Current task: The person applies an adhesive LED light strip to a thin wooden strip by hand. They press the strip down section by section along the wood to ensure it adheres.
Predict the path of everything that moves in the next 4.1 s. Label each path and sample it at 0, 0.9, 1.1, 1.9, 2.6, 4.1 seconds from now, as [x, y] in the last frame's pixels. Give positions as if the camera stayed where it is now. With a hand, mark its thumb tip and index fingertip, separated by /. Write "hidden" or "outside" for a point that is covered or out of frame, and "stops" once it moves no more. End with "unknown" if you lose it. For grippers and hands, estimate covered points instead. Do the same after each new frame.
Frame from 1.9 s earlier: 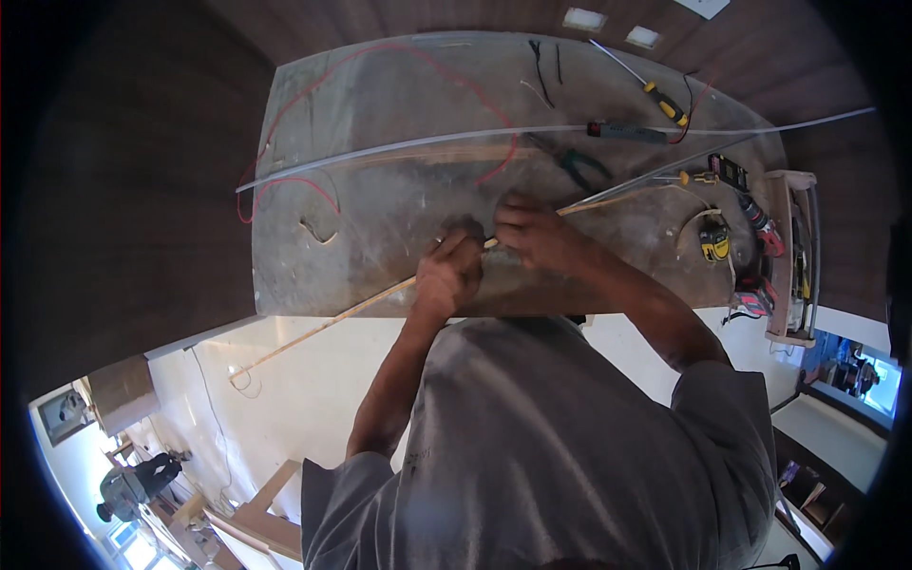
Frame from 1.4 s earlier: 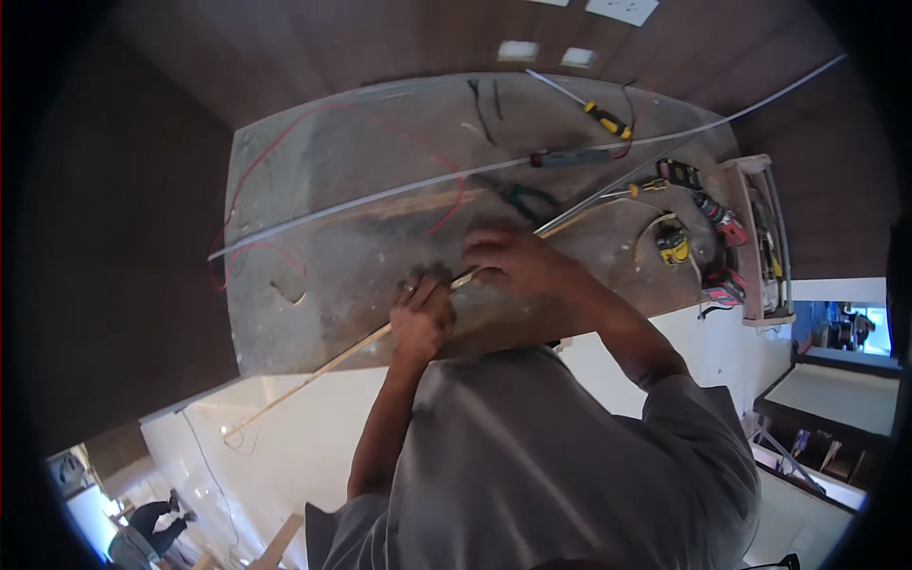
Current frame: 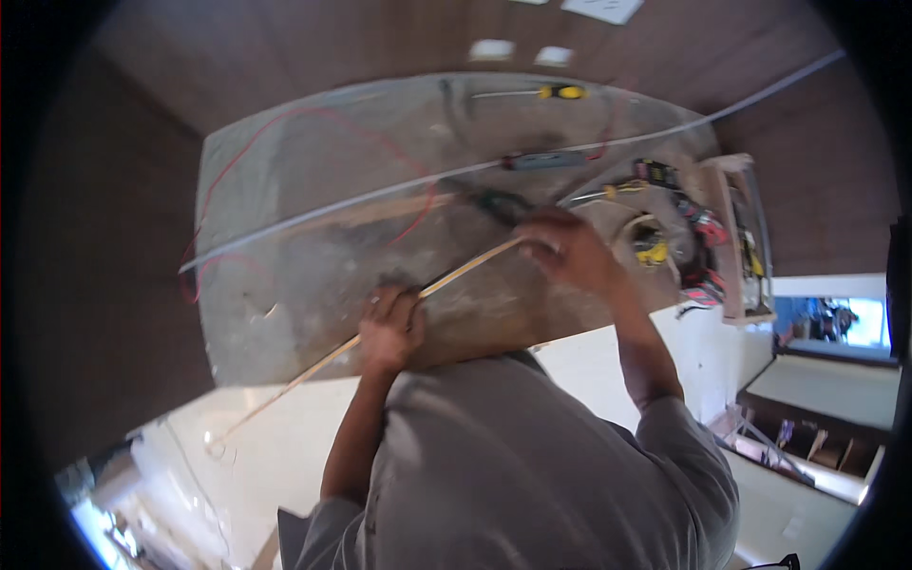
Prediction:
yellow LED light strip: [435, 286] [424, 294] [428, 290] [414, 302] [405, 300] [395, 303]
thin grey mounting strip: [567, 197] [532, 224] [531, 223] [513, 233] [499, 243] [495, 241]
left hand: [416, 303]/[414, 294] [393, 310]/[399, 301] [388, 309]/[394, 300] [399, 322]/[400, 302] [398, 317]/[399, 300] [388, 315]/[386, 298]
right hand: [527, 246]/[524, 231] [608, 205]/[597, 185] [697, 147]/[685, 125] [439, 306]/[424, 289] [430, 301]/[419, 296] [426, 299]/[407, 294]

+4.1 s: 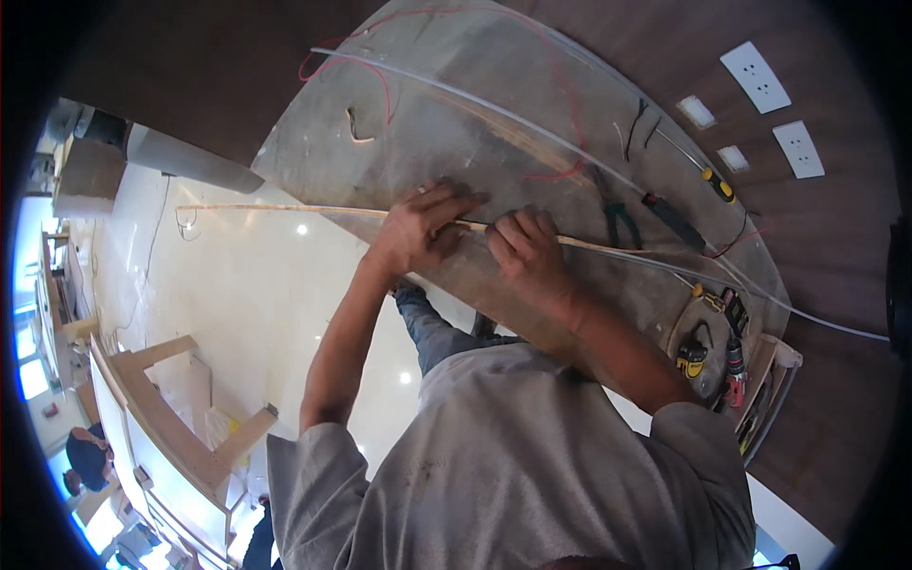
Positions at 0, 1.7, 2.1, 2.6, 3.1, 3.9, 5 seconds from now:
yellow LED light strip: [476, 227] [456, 229] [455, 230] [447, 226] [438, 226] [432, 227] [443, 224]
thin grey mounting strip: [598, 249] [573, 248] [575, 251] [568, 246] [565, 248] [553, 242] [585, 251]
left hand: [460, 232]/[473, 215] [431, 239]/[448, 225] [430, 236]/[444, 223] [428, 230]/[436, 224] [425, 227]/[436, 215] [422, 230]/[429, 212] [414, 220]/[418, 214]
right hand: [501, 247]/[492, 228] [477, 249]/[473, 231] [475, 248]/[470, 230] [465, 252]/[456, 232] [463, 253]/[455, 230] [457, 248]/[449, 231] [664, 225]/[669, 222]

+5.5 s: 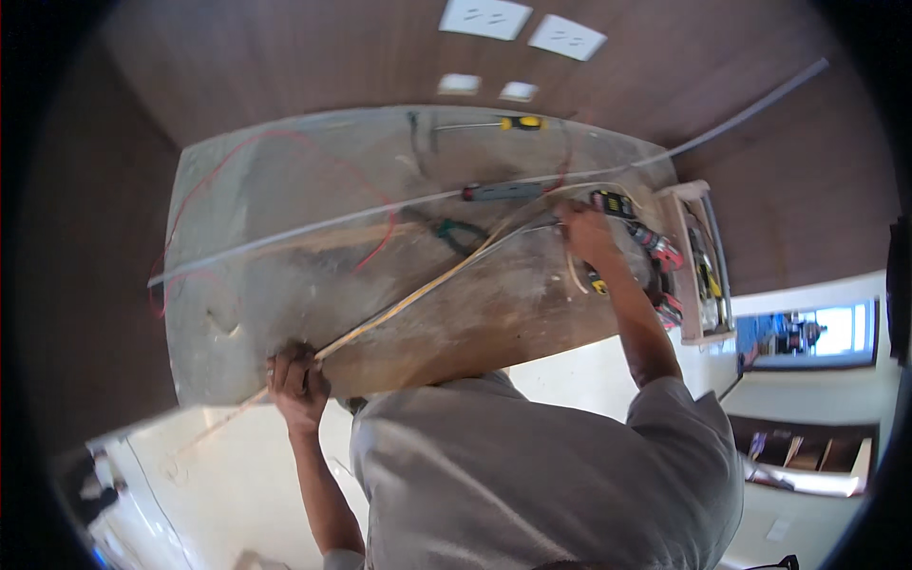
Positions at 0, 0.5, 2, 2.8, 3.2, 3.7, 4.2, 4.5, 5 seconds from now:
screwdriver with orange-yellow and black handle: [564, 221] [590, 257] [371, 328] [373, 325] [371, 326] [361, 331] stops
left hand: [311, 358]/[311, 351] [323, 352]/[322, 348] [332, 350]/[327, 335] [332, 348]/[330, 338] [329, 350]/[329, 336] [326, 349]/[322, 335] [325, 351]/[321, 339] [319, 355]/[308, 325] [320, 354]/[309, 325]
right hand: [568, 228]/[563, 210] [582, 263]/[565, 245] [386, 337]/[348, 320] [387, 332]/[356, 319] [387, 334]/[356, 319] [387, 333]/[354, 320] [380, 336]/[354, 319] [380, 337]/[345, 323] [378, 337]/[339, 322]

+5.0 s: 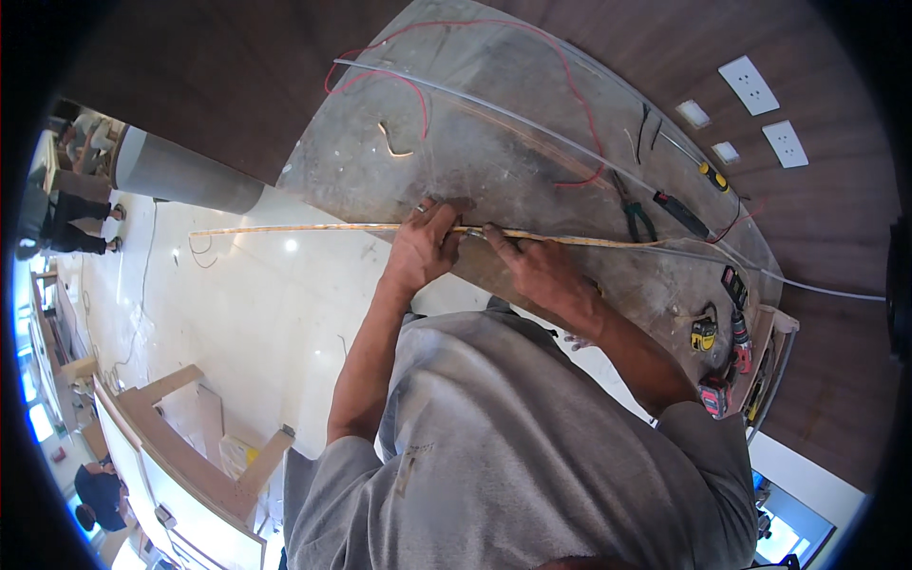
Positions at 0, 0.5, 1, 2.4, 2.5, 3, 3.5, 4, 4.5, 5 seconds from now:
screwdriver with orange-yellow and black handle: [496, 241] [496, 242] [499, 240] [499, 243] [500, 244] [501, 242] [507, 240] [508, 243] [524, 246] [525, 249]
left hand: [453, 235]/[467, 203] [454, 238]/[467, 208] [450, 232]/[469, 198] [437, 231]/[443, 217] [438, 231]/[442, 219] [440, 232]/[444, 219] [444, 234]/[452, 219] [442, 233]/[452, 223] [444, 234]/[451, 220] [466, 234]/[470, 223]
right hand: [514, 255]/[490, 220] [514, 262]/[497, 225] [514, 254]/[491, 221] [504, 249]/[479, 216] [503, 248]/[479, 215] [503, 248]/[483, 219] [515, 250]/[487, 215] [512, 250]/[491, 219] [533, 255]/[505, 223] [530, 254]/[503, 220]

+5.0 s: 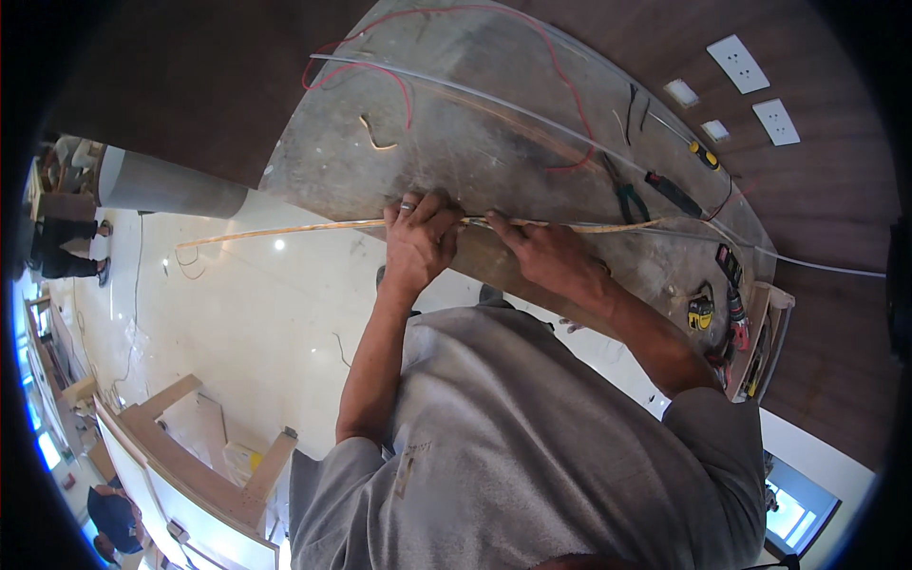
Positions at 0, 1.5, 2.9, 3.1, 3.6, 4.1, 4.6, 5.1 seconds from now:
yellow LED light strip: [472, 221] [467, 219] [483, 223] [486, 220] [486, 221] [487, 221] [497, 218] [497, 221]
thin grey mounting strip: [590, 227] [593, 227] [597, 228] [607, 228] stops
screwdriver with orange-yellow and black handle: [517, 237] [513, 232] [532, 235] [537, 236] [542, 238] stops
left hand: [456, 225]/[460, 214] [450, 223]/[454, 213] [468, 227]/[471, 216] [468, 224]/[471, 215] [474, 225]/[471, 213] [474, 226]/[471, 212] [480, 224]/[485, 211] [480, 227]/[486, 214]
right hand: [522, 241]/[493, 209] [507, 235]/[489, 206] [531, 242]/[507, 210] [534, 242]/[511, 209] [545, 245]/[517, 209] [539, 238]/[519, 208] [550, 246]/[520, 208] [546, 242]/[523, 213]

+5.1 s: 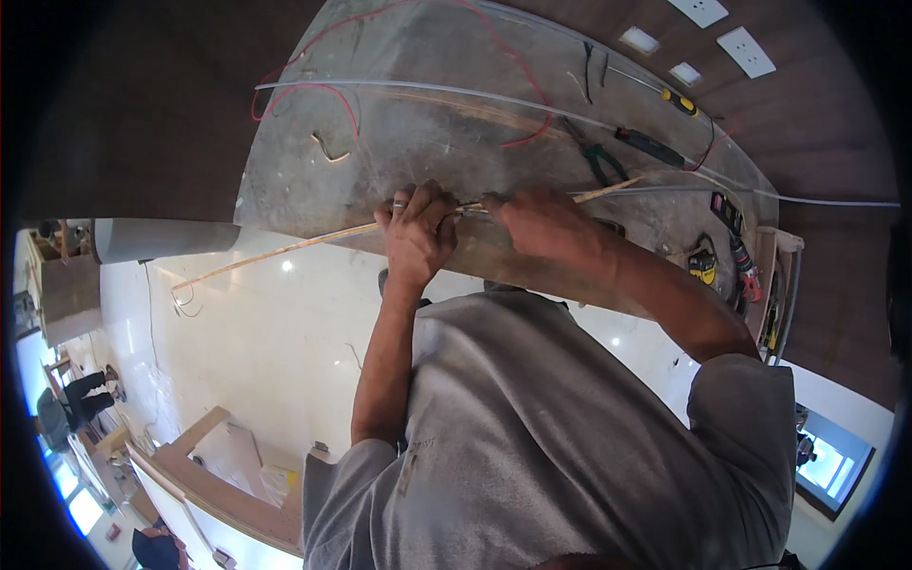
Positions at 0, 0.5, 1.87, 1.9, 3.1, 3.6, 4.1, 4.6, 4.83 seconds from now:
yellow LED light strip: [466, 208] [469, 207] [478, 204] [477, 205] [462, 209] [459, 211] [452, 211] [443, 213] [437, 214]
screwdriver with orange-yellow and black handle: [519, 214] [520, 213] [530, 209] [528, 210] [553, 139] stops
left hand: [451, 217]/[453, 202] [453, 216]/[454, 202] [465, 216]/[473, 198] [466, 216]/[473, 198] [440, 219]/[449, 192] [444, 220]/[446, 197] [438, 216]/[444, 197] [433, 223]/[433, 176] [429, 225]/[429, 177]
right hand: [519, 220]/[491, 194] [529, 221]/[492, 194] [531, 220]/[497, 188] [530, 219]/[501, 192] [505, 208]/[500, 198] [500, 212]/[499, 200] [479, 216]/[479, 203] [472, 215]/[471, 208] [465, 218]/[465, 209]

